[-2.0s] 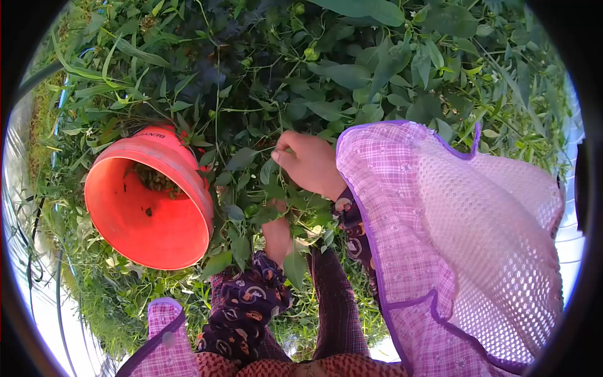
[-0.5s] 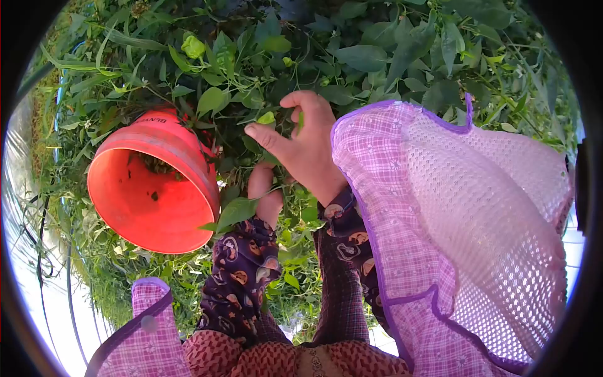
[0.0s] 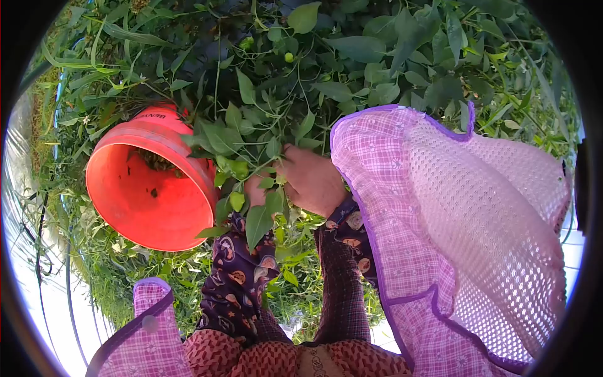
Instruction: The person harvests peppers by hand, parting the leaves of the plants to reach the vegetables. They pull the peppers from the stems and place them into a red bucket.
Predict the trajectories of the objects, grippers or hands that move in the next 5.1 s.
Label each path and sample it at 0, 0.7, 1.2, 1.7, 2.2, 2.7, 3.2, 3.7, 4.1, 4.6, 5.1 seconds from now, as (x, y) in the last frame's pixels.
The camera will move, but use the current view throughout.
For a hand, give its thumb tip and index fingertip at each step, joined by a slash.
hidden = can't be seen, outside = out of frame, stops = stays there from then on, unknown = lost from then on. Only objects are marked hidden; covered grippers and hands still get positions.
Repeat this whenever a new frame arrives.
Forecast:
leafy pepper plant branch: (254, 151) (237, 137) (258, 165) (274, 159) (275, 151) (291, 141) (289, 149) (276, 157) (273, 155) (269, 165) (270, 164)
small green pepper: (222, 143) (149, 197) hidden hidden hidden hidden hidden hidden hidden hidden hidden
plump green peppers: (238, 169) (238, 169) (296, 175) (300, 185) (304, 194) (335, 154) (319, 156) hidden hidden hidden (231, 142)
left hand: (261, 162)/(271, 149) (268, 165)/(280, 150) (270, 178)/(276, 157) (278, 146)/(281, 147) (295, 153)/(295, 164) (292, 154)/(294, 154) (312, 158)/(312, 145) (306, 165)/(309, 174) (303, 161)/(308, 173) (306, 173)/(308, 173) (269, 153)/(281, 146)
right hand: (286, 178)/(276, 162) (235, 184)/(243, 157) (280, 185)/(285, 166) (299, 200)/(303, 191) (296, 201)/(300, 186) (324, 161)/(332, 145) (313, 156)/(306, 132) (250, 38)/(255, 24) (269, 77)/(272, 71) (274, 108)/(273, 91) (232, 146)/(227, 106)

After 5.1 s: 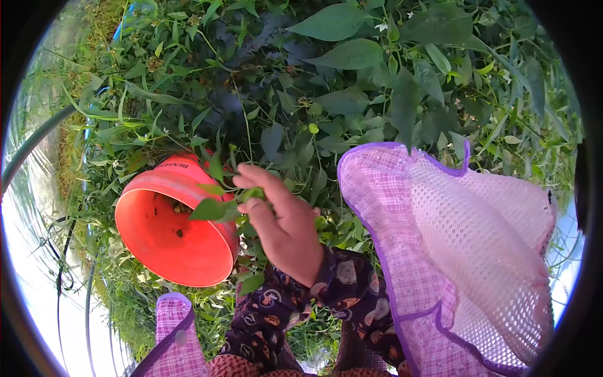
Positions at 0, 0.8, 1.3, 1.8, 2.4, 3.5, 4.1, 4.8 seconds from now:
leafy pepper plant branch: (289, 210) (290, 208) (289, 208) (286, 209) (291, 181) (286, 195) stops
handful of green peppers: hidden hidden hidden (349, 83) hidden hidden (331, 183) hidden
left hand: (286, 202)/(297, 195) (305, 216)/(304, 215) (304, 216)/(303, 213) (309, 218)/(306, 214) (293, 197)/(304, 193) (299, 196)/(302, 200) (298, 199)/(301, 198) (296, 199)/(296, 198)
right hand: (250, 202)/(245, 168) (346, 152)/(352, 143) (340, 90)/(340, 82) (340, 101)/(341, 92) (314, 216)/(304, 202) (316, 189)/(316, 184) (317, 193)/(312, 185) (301, 177)/(308, 160)

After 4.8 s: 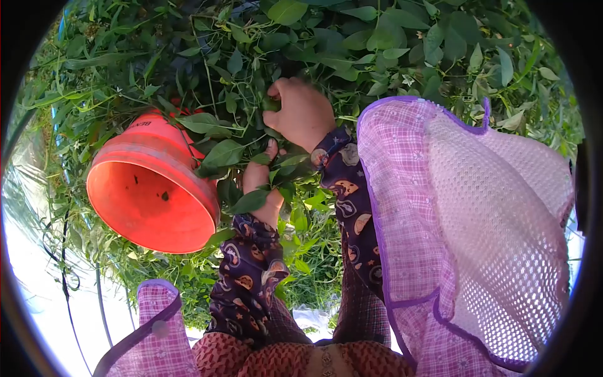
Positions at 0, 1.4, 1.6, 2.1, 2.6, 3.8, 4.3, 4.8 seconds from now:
leafy pepper plant branch: (253, 139) (250, 144) (252, 144) (244, 148) (214, 161) (195, 146) (178, 150) (185, 149)
left hand: (270, 142)/(271, 141) (266, 141)/(267, 145) (266, 141)/(268, 145) (262, 147)/(261, 147) (246, 206)/(230, 196) (223, 163)/(242, 153) (231, 193)/(223, 181) (238, 160)/(248, 151)
right hand: (270, 114)/(277, 93) (412, 13)/outside (414, 21)/(403, 1) (331, 154)/(327, 137) (262, 176)/(269, 143) (247, 141)/(242, 123) (215, 157)/(226, 133) (224, 169)/(230, 159)

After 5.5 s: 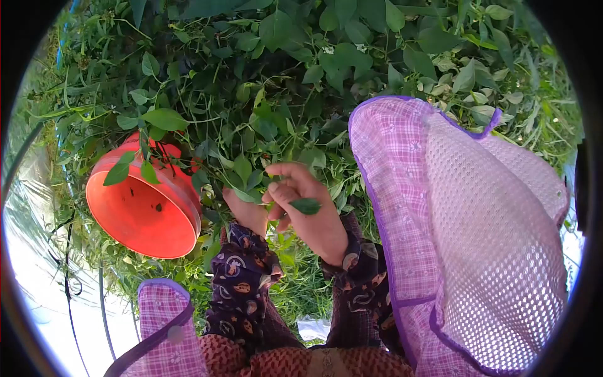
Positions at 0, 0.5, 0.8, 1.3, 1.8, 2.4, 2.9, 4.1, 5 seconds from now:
leafy pepper plant branch: (212, 156) (247, 133) (282, 125) hidden hidden hidden hidden hidden hidden
handful of green peppers: hidden hidden hidden hidden hidden outside hidden (430, 109) hidden
left hand: (253, 178)/(256, 175) (290, 155)/(267, 147) (319, 153)/(283, 138) (337, 164)/(333, 150) (324, 177)/(316, 157) (326, 177)/(317, 159) (338, 155)/(333, 127) (346, 153)/(336, 138) (360, 151)/(351, 126)
right hand: (275, 184)/(269, 174) (401, 65)/(403, 40) (423, 87)/(427, 71) (402, 95)/(402, 80) (329, 25)/(333, 3) outside (444, 72)/(442, 71) (418, 103)/(425, 102) (446, 68)/(451, 63)

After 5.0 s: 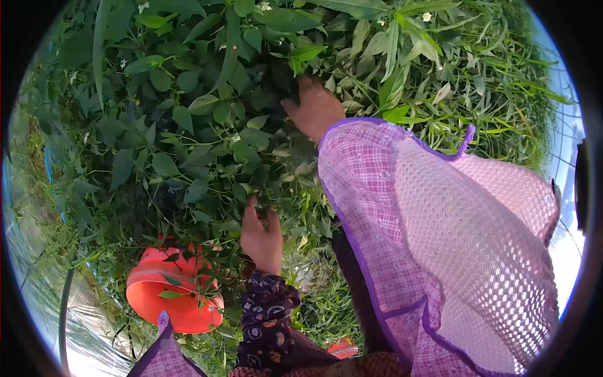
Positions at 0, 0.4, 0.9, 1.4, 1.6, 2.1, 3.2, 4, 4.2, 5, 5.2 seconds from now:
left hand: (271, 211)/(254, 197) (263, 205)/(255, 192) (259, 189)/(243, 174) (276, 209)/(269, 190) (279, 190)/(289, 172) (287, 175)/(280, 154) (332, 157)/(336, 144) (303, 166)/(315, 152) (287, 167)/(293, 156) (286, 170)/(297, 160) (288, 174)/(298, 163)
right hand: (291, 93)/(300, 79) (252, 171)/(264, 137) (322, 125)/(326, 113) (280, 206)/(276, 188) (272, 198)/(273, 192) (305, 89)/(298, 77) (424, 65)/(423, 65) (384, 121)/(383, 115) (338, 128)/(336, 117) (300, 109)/(292, 99) (297, 114)/(293, 101)

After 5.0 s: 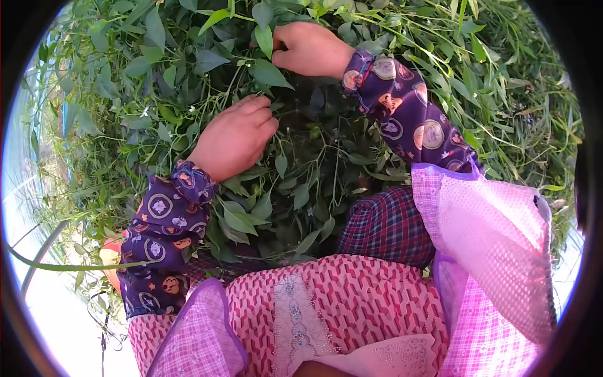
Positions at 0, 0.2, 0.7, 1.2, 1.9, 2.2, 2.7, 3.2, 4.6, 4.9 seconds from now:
handful of green peppers: hidden hidden (318, 67) hidden hidden hidden (329, 87) (333, 118) (106, 302) hidden
left hand: (261, 137)/(275, 123) (263, 142)/(277, 126) (270, 148)/(283, 132) (263, 143)/(281, 128) (258, 138)/(276, 127) (256, 139)/(274, 129) (258, 139)/(271, 135) (254, 137)/(266, 132) (282, 134)/(279, 125) (272, 145)/(274, 138)
right hand: (273, 52)/(267, 47) (271, 60)/(267, 48) (293, 44)/(284, 54) (277, 79)/(275, 66) (278, 77)/(274, 66) (278, 91)/(275, 66) (294, 62)/(303, 83) (318, 83)/(303, 99) (108, 304)/(101, 298) (117, 266)/(116, 251)

